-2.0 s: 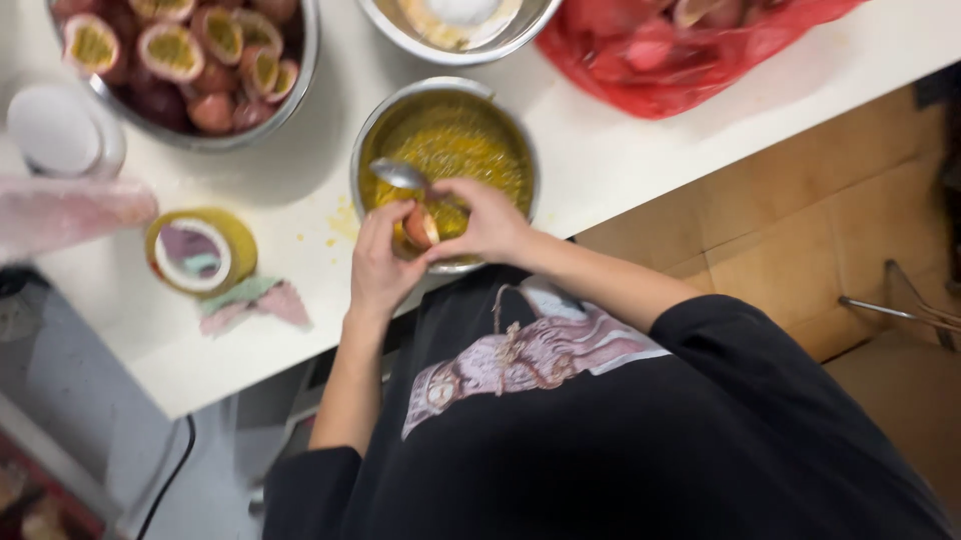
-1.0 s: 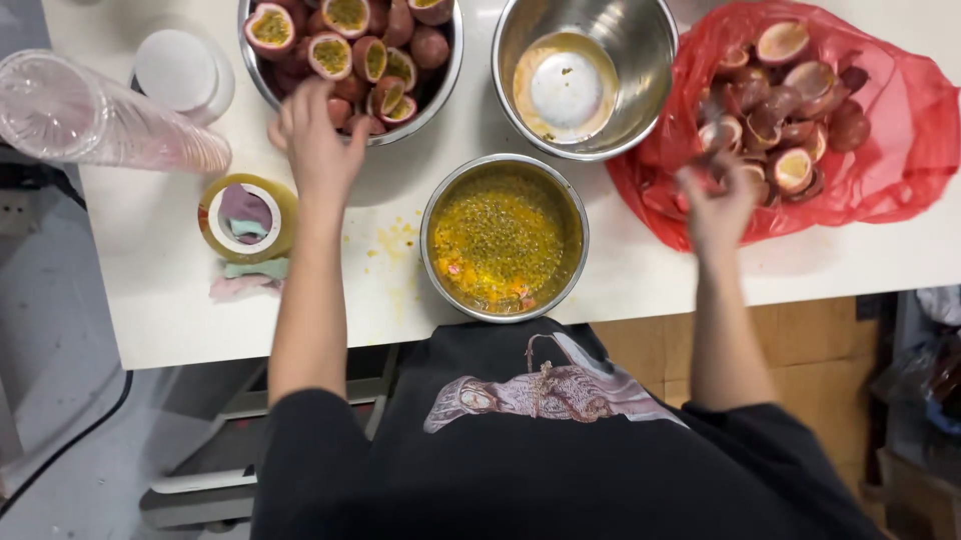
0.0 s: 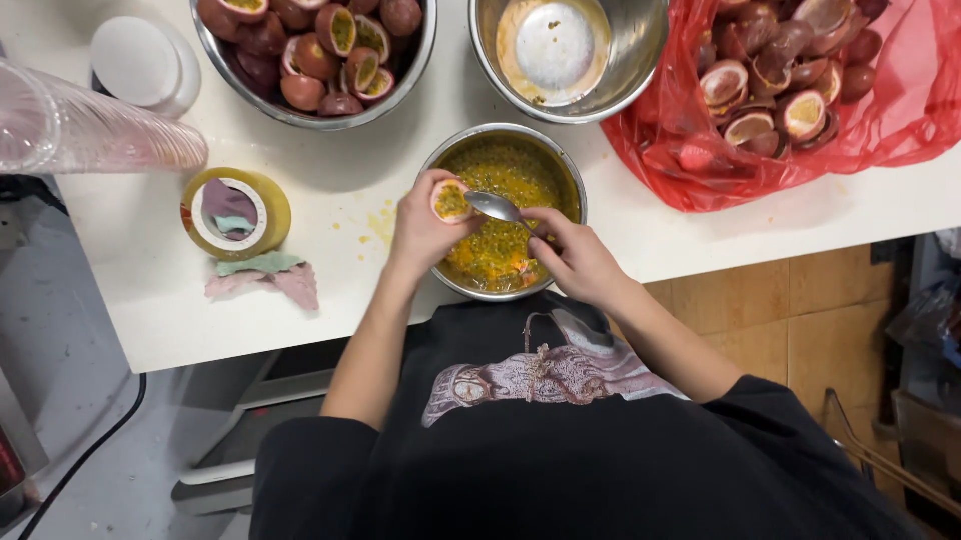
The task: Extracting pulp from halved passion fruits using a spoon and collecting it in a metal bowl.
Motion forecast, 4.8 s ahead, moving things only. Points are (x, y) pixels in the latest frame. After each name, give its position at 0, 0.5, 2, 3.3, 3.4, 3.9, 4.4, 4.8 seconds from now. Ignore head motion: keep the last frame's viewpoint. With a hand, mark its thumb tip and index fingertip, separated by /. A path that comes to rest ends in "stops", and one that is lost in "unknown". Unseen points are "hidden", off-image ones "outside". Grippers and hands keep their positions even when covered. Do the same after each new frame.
metal spoon: (503, 210) (499, 224) (478, 233) (505, 230) (510, 219) (492, 233) (437, 247) (445, 244)
passion fruit half: (451, 199) (476, 220) (463, 217) (463, 226) (458, 221) (432, 227) (412, 234) (409, 230)
left hand: (483, 218)/(455, 179) (492, 236)/(475, 193) (456, 232)/(465, 200) (456, 239)/(464, 205) (454, 236)/(459, 200) (428, 248)/(431, 205) (413, 260)/(404, 203) (412, 256)/(394, 204)
right hand: (536, 242)/(527, 210) (532, 252)/(520, 225) (517, 252)/(495, 236) (538, 248)/(526, 237) (545, 243)/(533, 232) (518, 253)/(512, 244) (464, 264)/(460, 256) (466, 262)/(462, 253)

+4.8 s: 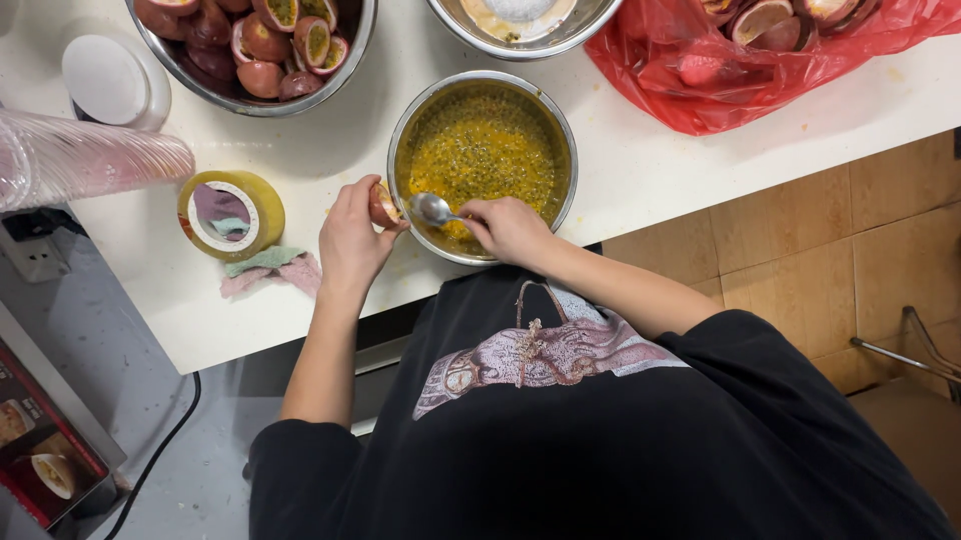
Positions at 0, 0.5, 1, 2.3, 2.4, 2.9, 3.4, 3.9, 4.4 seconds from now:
metal spoon: (440, 212) (463, 200) (459, 206) hidden hidden (650, 71) (506, 140) (459, 164) (464, 164)
passion fruit half: (383, 206) (401, 205) (425, 209) hidden hidden hidden hidden hidden hidden
passion fruit half: (276, 9) (276, 9) (276, 9) (276, 9) (276, 9) (258, 4) (374, 137) (408, 180) (413, 183)
left hand: (408, 230)/(377, 179) (421, 226)/(393, 178) (463, 240)/(430, 187) (373, 127)/(305, 77) (336, 90)/(273, 40) (280, 31)/outside (424, 148)/(398, 103) (472, 190)/(448, 144) (476, 193)/(452, 146)
right hand: (464, 226)/(460, 217) (495, 214)/(489, 206) (494, 219)/(488, 209) outside outside (617, 116)/(639, 82) (558, 166)/(549, 147) (506, 182)/(497, 170) (512, 178)/(503, 170)

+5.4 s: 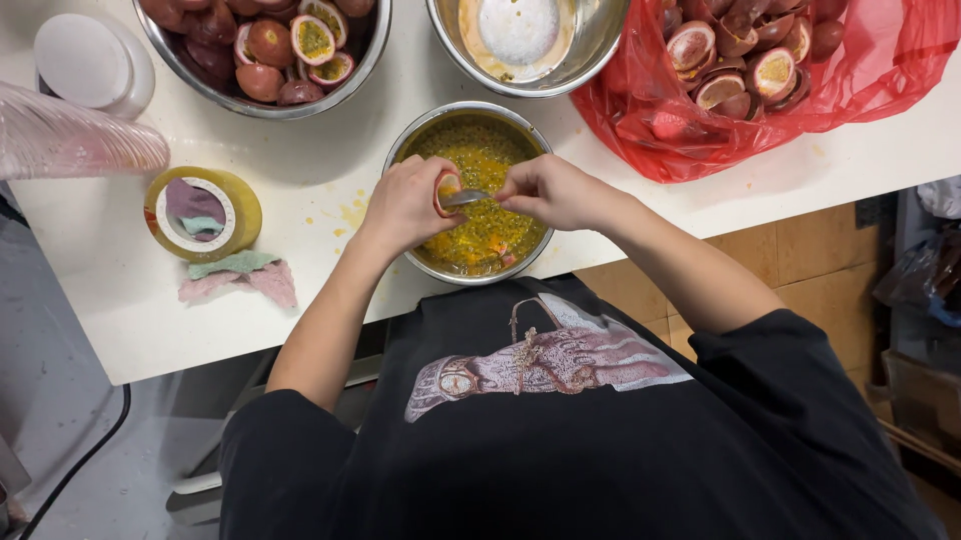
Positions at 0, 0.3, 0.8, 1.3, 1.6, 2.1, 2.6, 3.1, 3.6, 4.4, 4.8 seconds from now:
metal spoon: (471, 197) (478, 181) (481, 190) (479, 208) (502, 190) (465, 206) (472, 191) (459, 233) (403, 245) (430, 224) (409, 248)
passion fruit half: (446, 192) (450, 185) (448, 177) (457, 181) (442, 183) (448, 185) (444, 185) (398, 212) (367, 235) stops
left hand: (462, 221)/(452, 179) (463, 214)/(455, 172) (441, 176)/(453, 166) (443, 198)/(455, 181) (432, 188)/(443, 163) (436, 192)/(449, 175) (441, 209)/(448, 159) (414, 239)/(393, 183) (392, 261)/(359, 220) stops
right hand: (507, 205)/(504, 202) (509, 199)/(506, 196) (514, 206)/(508, 205) (517, 220)/(503, 209) (535, 212)/(528, 202) (492, 215)/(487, 224) (498, 203)/(496, 202) (485, 241)/(481, 237) (430, 256)/(426, 250) (453, 241)/(447, 234) (439, 259)/(435, 252)

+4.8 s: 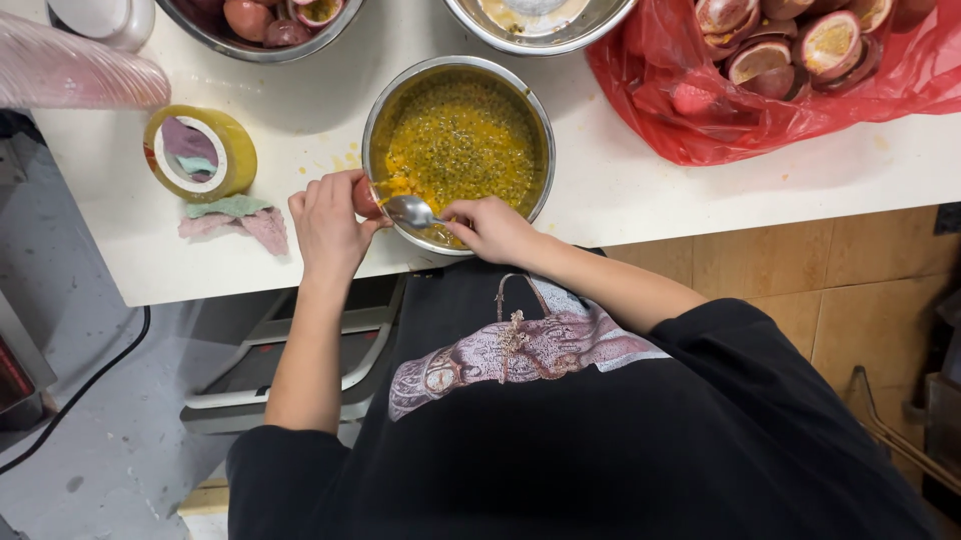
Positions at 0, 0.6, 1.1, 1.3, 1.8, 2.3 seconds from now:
metal spoon: (417, 213) (424, 208) (403, 198) (410, 199) stops
left hand: (393, 226)/(362, 175) (392, 224)/(356, 180) (395, 227)/(351, 183) (394, 227)/(347, 185) stops
right hand: (448, 227)/(444, 219) (447, 220)/(444, 212) (430, 216)/(425, 208) (436, 213)/(431, 205) (436, 207)/(432, 200) (439, 214)/(437, 208)

